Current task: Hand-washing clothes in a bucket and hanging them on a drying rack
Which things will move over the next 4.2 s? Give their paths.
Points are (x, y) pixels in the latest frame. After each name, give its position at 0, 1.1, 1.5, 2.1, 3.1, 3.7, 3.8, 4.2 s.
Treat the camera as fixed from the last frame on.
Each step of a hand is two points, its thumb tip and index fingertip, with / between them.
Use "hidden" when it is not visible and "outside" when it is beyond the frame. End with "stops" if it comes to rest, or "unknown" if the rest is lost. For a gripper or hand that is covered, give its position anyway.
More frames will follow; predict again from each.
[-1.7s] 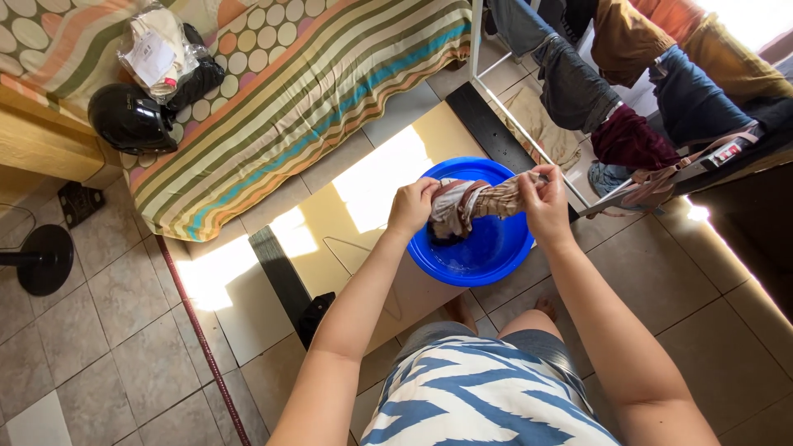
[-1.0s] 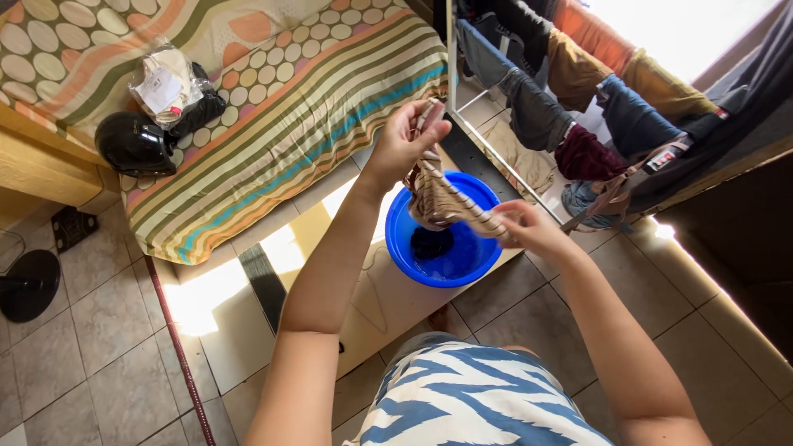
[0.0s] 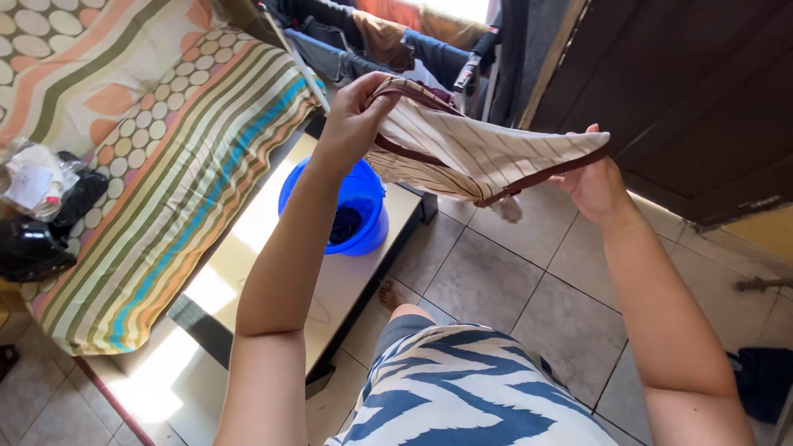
beige striped tank top with maroon trim: (465, 155) (558, 147) (556, 158) (547, 188) (485, 223) (488, 232) (487, 240) (445, 247)
left hand: (399, 90)/(407, 88) (529, 225)/(512, 207) (506, 218)/(496, 190) (478, 171)/(483, 183) (475, 217)/(471, 205) (474, 194)/(491, 188) (472, 186)/(489, 175) (450, 209)/(482, 199)
right hand: (596, 127)/(561, 151) (600, 114)/(629, 82) (635, 107)/(670, 90) (631, 129)/(655, 100) (524, 201)/(531, 182) (535, 223)/(539, 226) (541, 233)/(541, 232) (567, 217)/(564, 206)

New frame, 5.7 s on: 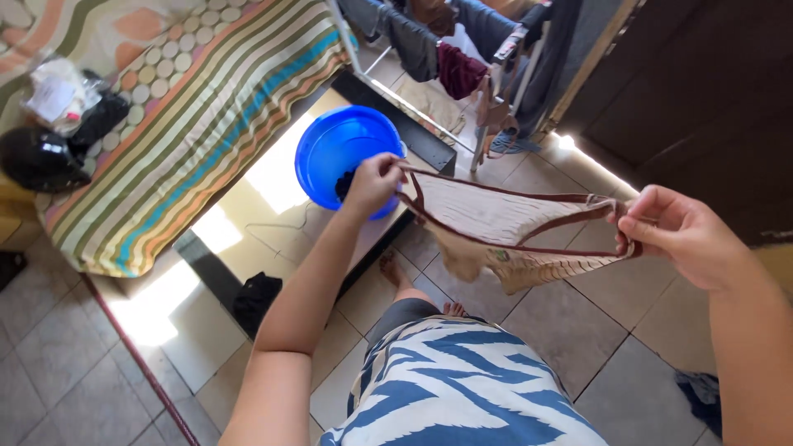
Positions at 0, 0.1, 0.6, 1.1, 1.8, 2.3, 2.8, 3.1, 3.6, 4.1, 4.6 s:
beige striped tank top with maroon trim: (502, 235) (489, 231) (449, 202) (347, 225) (371, 202) (379, 193) (370, 191) (407, 196) (529, 268) (754, 407) outside
white wire hanger: (283, 233) (283, 233) (283, 233) (283, 233) (283, 233) (280, 230) (241, 190) (160, 119) (427, 79) outside outside
left hand: (397, 169)/(409, 167) (390, 165)/(394, 151) (351, 169)/(354, 156) (342, 194)/(352, 188) (301, 237)/(301, 226) (297, 235)/(302, 226) (266, 217)/(269, 220) (201, 149)/(205, 161) (413, 112)/(431, 135) (697, 262)/(686, 273) outside
right hand: (621, 225)/(636, 225) (610, 229)/(626, 220) (554, 190)/(551, 190) (364, 219)/(375, 208) (374, 211)/(391, 201) (387, 206)/(400, 199) (382, 195)/(401, 188) (413, 202)/(443, 196) (551, 266)/(592, 269) outside outside

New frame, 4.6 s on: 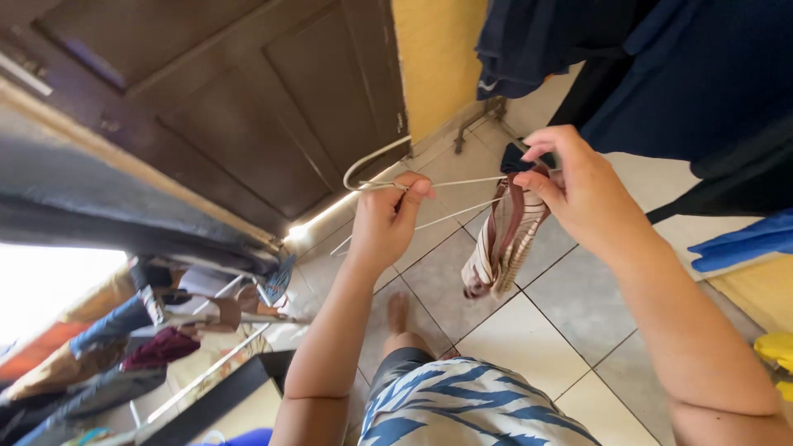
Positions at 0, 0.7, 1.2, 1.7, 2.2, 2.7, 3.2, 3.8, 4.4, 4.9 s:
beige striped tank top with maroon trim: (506, 233) (534, 136) (527, 170) (510, 125) (504, 130) (481, 109) (509, 108) (471, 37) outside outside
white wire hanger: (421, 201) (452, 10) (553, 62) (543, 66) (547, 65) (528, 60) (537, 22) outside outside outside
black garment on white hanger: (595, 87) (595, 87) (595, 87) (595, 87) (595, 87) (595, 87) (595, 87) outside (710, 29) (767, 62)
navy shirt with blue collar: (694, 87) (694, 87) (694, 87) (694, 87) (694, 87) (694, 87) (694, 87) (694, 87) outside outside
left hand: (422, 183)/(433, 196) (479, 185)/(473, 163) (441, 117)/(446, 120) (460, 22)/(476, 12) (467, 33)/(474, 38) (464, 13)/(467, 23) (455, 28)/(469, 28) outside outside outside
right hand: (516, 177)/(529, 144) (609, 39)/(605, 49) (669, 123)/(665, 132) (639, 173)/(638, 182) (625, 163)/(622, 172) (568, 170)/(576, 173) (598, 117)/(590, 129) outside outside outside

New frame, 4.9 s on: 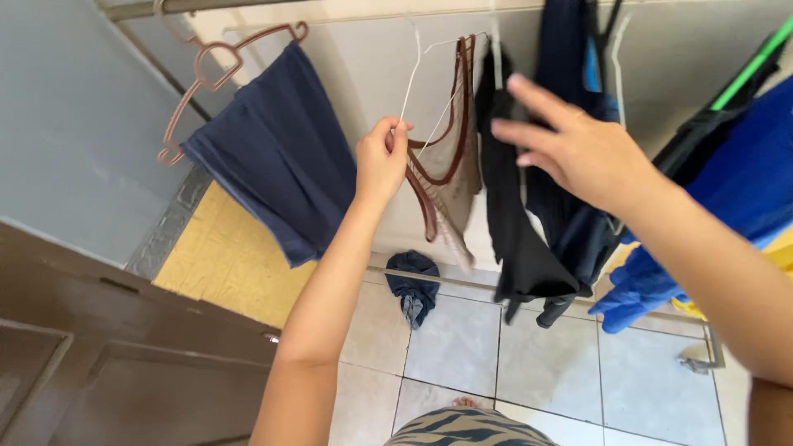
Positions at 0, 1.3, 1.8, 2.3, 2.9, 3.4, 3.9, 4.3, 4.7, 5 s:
beige striped tank top with maroon trim: (446, 173) (413, 170) (413, 170) (413, 170) (413, 170) (413, 170) (413, 170) (413, 170) hidden hidden
black garment on white hanger: (514, 198) (497, 144) (497, 144) (497, 144) (497, 144) (497, 144) (497, 144) (497, 144) hidden hidden
navy shirt with blue collar: (572, 161) (555, 170) (555, 170) (555, 170) (555, 170) (555, 170) (555, 170) (555, 170) hidden hidden
black shirt on green hanger: (688, 155) (688, 155) (688, 155) (688, 155) (655, 230) (608, 223) (646, 149) (646, 149) hidden hidden
bright blue shirt: (719, 211) (719, 211) (719, 211) (719, 211) (714, 208) (660, 202) (687, 220) hidden hidden hidden
white wire hanger: (618, 93) (791, 211) outside outside hidden hidden hidden hidden hidden hidden
left hand: (402, 128)/(411, 134) (444, 202)/(435, 174) (574, 236)/(581, 209) (594, 241)/(600, 216) (708, 176)/(711, 114) (642, 172)/(647, 114) (439, 207)/(375, 161) (336, 357)/(278, 339) outside outside
right hand: (528, 157)/(507, 129) outside outside outside outside (718, 156)/(757, 82) (511, 219)/(547, 152) (423, 327)/(421, 290) outside outside

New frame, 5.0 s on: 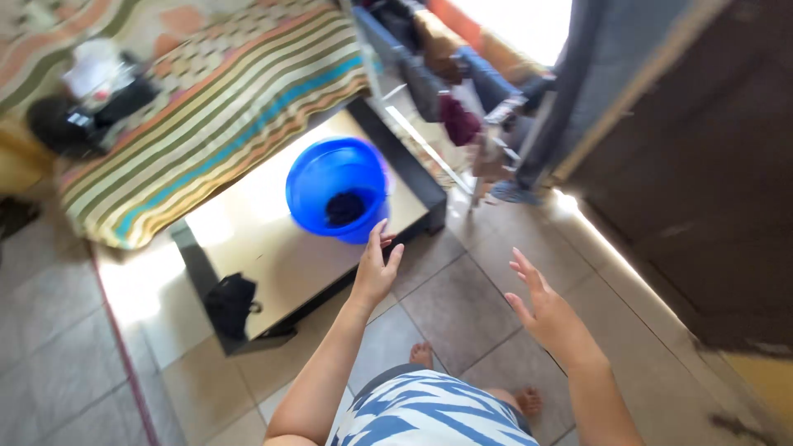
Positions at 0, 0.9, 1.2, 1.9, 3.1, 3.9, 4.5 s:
dark purple underwear: (344, 208) (344, 208) (344, 208) (356, 210) (346, 180) (335, 180) (334, 180)
left hand: (400, 248)/(387, 222) (340, 217)/(338, 211) (344, 218)/(342, 208) (356, 210)/(351, 211) (339, 166)/(338, 172) (347, 171)/(337, 172) (340, 172)/(326, 179)
right hand: (511, 299)/(516, 251) (372, 191)/(362, 182) (359, 183)/(352, 178) (355, 179)/(349, 176) (353, 150)/(340, 167) (322, 194)/(335, 180) (310, 189)/(321, 178)

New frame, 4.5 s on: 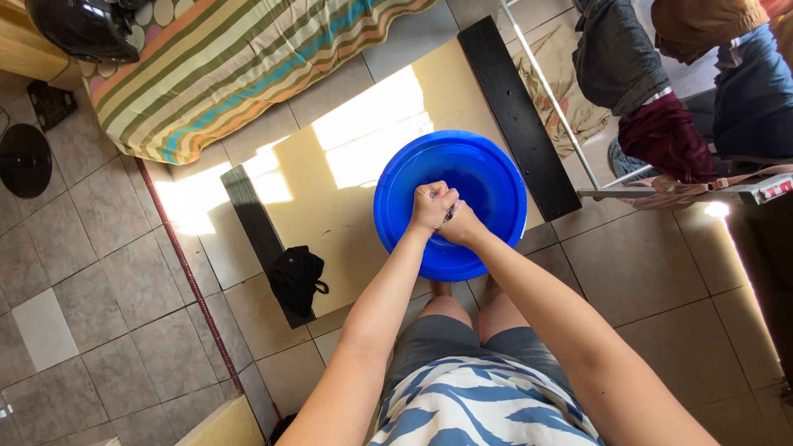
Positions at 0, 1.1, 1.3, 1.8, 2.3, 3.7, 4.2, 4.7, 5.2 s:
dark purple underwear: (447, 209) (449, 202) (452, 200) (454, 206) (449, 207) (527, 231) (692, 299) (778, 230) (697, 320)
left hand: (455, 194)/(436, 205) (478, 189)/(449, 202) (473, 177)/(446, 201) (460, 185)/(444, 199) (459, 187)/(444, 200) (524, 226)/(518, 201) (664, 322)/(635, 281) (720, 224)/(744, 195) (748, 369)/(729, 352)
right hand: (416, 227)/(430, 205) (428, 219)/(444, 194) (421, 223)/(435, 205) (415, 228)/(427, 202) (417, 226)/(428, 192) (572, 244)/(576, 237) (767, 293)/outside outside (759, 301)/(737, 323)

